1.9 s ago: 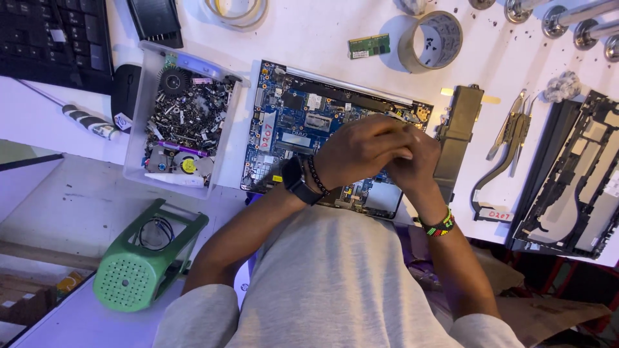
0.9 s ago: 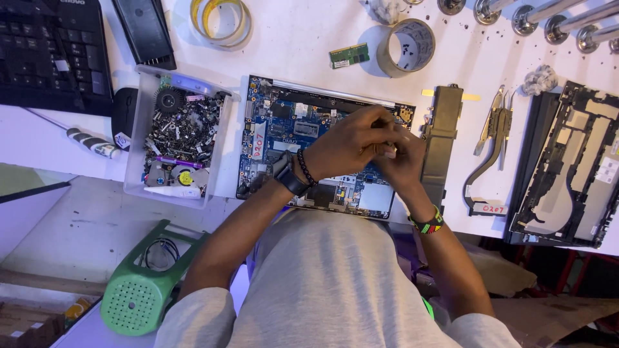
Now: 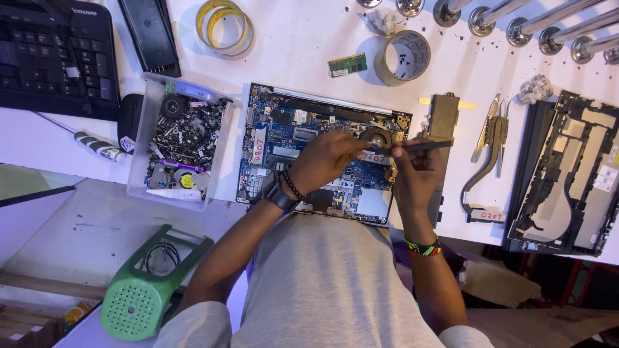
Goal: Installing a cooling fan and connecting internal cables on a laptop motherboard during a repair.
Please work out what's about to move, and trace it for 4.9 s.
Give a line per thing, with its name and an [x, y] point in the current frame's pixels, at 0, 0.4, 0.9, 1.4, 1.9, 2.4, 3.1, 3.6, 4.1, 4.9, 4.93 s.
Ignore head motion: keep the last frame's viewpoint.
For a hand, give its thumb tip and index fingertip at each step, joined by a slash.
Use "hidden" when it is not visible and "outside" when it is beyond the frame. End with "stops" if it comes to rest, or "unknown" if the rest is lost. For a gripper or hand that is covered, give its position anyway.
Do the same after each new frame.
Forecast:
black precision screwdriver: [418, 147] [439, 156] [445, 165] [454, 163] [438, 143] [429, 126] [413, 128] hidden hidden hidden hidden
left hand: [357, 150]/[371, 145] [367, 168]/[369, 136] [375, 165]/[372, 135] [373, 166]/[370, 140] [382, 169]/[382, 156] [392, 164]/[392, 143] [394, 141]/[393, 129] [435, 137]/[434, 128] [429, 132]/[440, 116] [422, 123]/[434, 121] [423, 123]/[434, 120]
right hand: [393, 146]/[407, 142] [427, 154]/[438, 148] [436, 162]/[445, 158] [442, 161]/[450, 155] [425, 142]/[434, 137] [415, 123]/[425, 121] [391, 130]/[404, 127] [403, 129]/[415, 132] [402, 125]/[415, 126] [399, 125]/[409, 133] [398, 124]/[409, 131]

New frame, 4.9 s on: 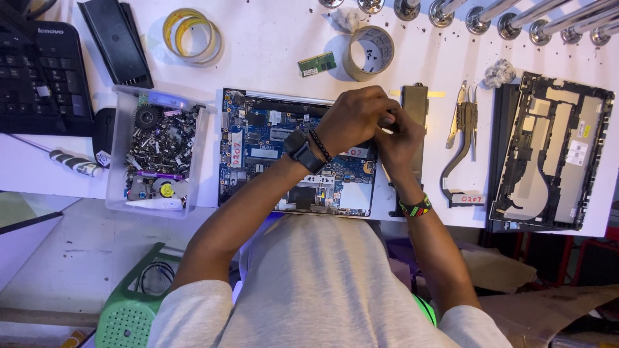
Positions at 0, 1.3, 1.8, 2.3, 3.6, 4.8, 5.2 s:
black precision screwdriver: hidden [371, 108] [362, 116] hidden [360, 115] [363, 115] [406, 126]
left hand: [390, 113]/[400, 110] [336, 134]/[335, 131] [333, 134]/[333, 131] [365, 120]/[368, 108] [365, 113]/[379, 102] [368, 120]/[380, 106] [381, 131]/[392, 93]
right hand: [368, 117]/[379, 123] [352, 113]/[366, 106] [346, 116]/[356, 114] [353, 117]/[368, 117] [355, 117]/[353, 121] [350, 118]/[360, 126] [375, 126]/[395, 114]

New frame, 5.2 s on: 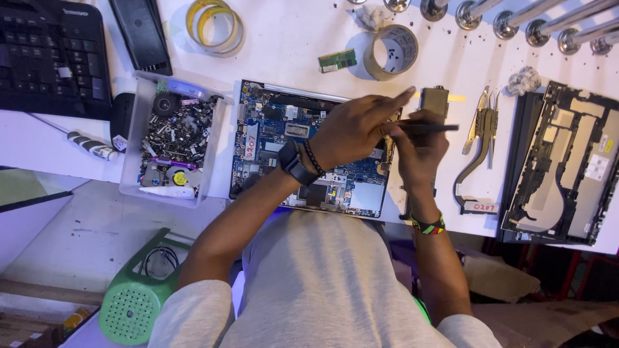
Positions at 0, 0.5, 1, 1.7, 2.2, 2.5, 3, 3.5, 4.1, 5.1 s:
black precision screwdriver: [424, 129] [430, 165] [439, 158] [445, 166] [466, 144] [456, 130] [450, 123] stops
left hand: [400, 132]/[414, 94] [369, 154]/[376, 137] [368, 157]/[389, 129] [364, 160]/[381, 138] [359, 133]/[368, 119] [353, 130]/[355, 121] [350, 113]/[347, 111] [348, 116]/[346, 114] [345, 110]/[346, 109] [338, 108]/[344, 114]
right hand: [393, 127]/[413, 116] [421, 159]/[424, 159] [430, 151]/[433, 151] [438, 160]/[441, 160] [454, 152]/[465, 146] [448, 139]/[466, 137] [354, 108]/[353, 98] [362, 105]/[364, 109] [361, 107]/[361, 109] [356, 107]/[353, 110]

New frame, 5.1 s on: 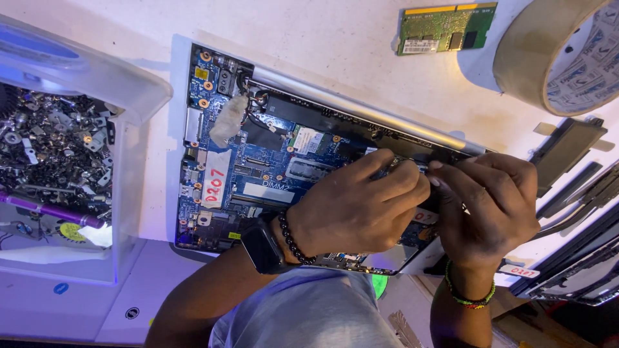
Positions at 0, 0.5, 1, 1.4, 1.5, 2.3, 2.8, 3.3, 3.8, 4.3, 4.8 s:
left hand: [417, 197]/[418, 190] [416, 199]/[416, 191] [417, 198]/[410, 193] [417, 198]/[410, 196] [416, 198]/[410, 196] [413, 199]/[404, 199] [415, 200]/[405, 199] [415, 201]/[404, 198] [414, 202]/[405, 200] [414, 204]/[400, 202] [414, 201]/[398, 202]
right hand: [446, 172]/[435, 169] [450, 177]/[439, 173] [455, 178]/[436, 173] [452, 177]/[436, 168] [448, 177]/[437, 168] [447, 184]/[432, 172] [452, 189]/[438, 174] [446, 186]/[429, 172] [435, 178]/[436, 172] [428, 188]/[431, 174] [431, 187]/[426, 173]

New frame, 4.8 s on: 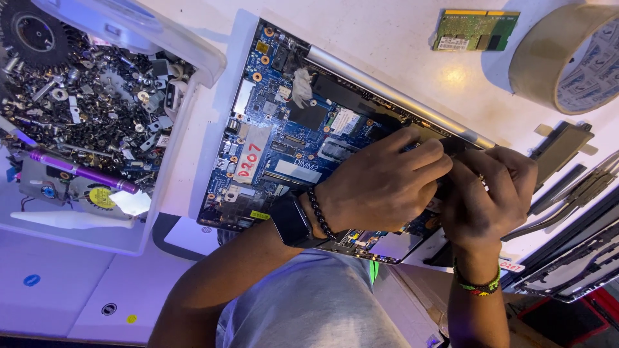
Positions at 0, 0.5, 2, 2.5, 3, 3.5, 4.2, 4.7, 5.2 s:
open laptop with blue motherboard: [338, 159] [338, 159] [338, 159] [338, 159] [338, 159] [338, 159] [360, 193] [358, 196] [375, 191]
left hand: [443, 181]/[424, 184] [440, 183]/[426, 180] [450, 216]/[453, 185] [450, 206]/[451, 187] [470, 211]/[477, 182] [489, 199]/[477, 174] [315, 265]/[328, 259] [299, 275]/[306, 266] [380, 161]/[411, 148]
right hand: [457, 170]/[449, 160] [473, 166]/[450, 165] [502, 292]/[526, 297] [492, 302]/[509, 309] [479, 291]/[487, 297] [558, 296]/[567, 303] [418, 281]/[479, 257] [389, 240]/[448, 208] [398, 228]/[459, 200]

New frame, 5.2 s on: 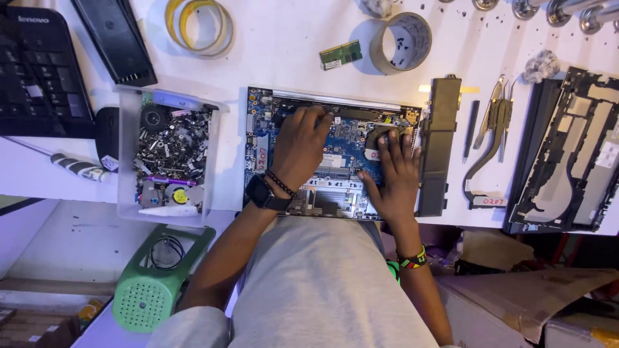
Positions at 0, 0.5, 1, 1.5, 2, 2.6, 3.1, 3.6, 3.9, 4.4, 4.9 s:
left hand: [322, 132]/[331, 116] [338, 125]/[337, 119] [373, 152]/[370, 134] [372, 149]/[372, 129] [374, 158]/[374, 135] [395, 165]/[403, 135] [393, 160]/[407, 128] [404, 160]/[413, 120] [310, 158]/[312, 130] [281, 178]/[272, 159] [266, 188]/[260, 173]
right hand: [357, 173]/[379, 139] [360, 173]/[386, 140] [389, 168]/[398, 156] [392, 168]/[400, 157] [397, 171]/[404, 163] [427, 184]/[429, 179] [451, 185]/[454, 179] [457, 178]/[470, 171] [425, 173]/[452, 158] [398, 166]/[409, 155] [410, 187]/[410, 173]

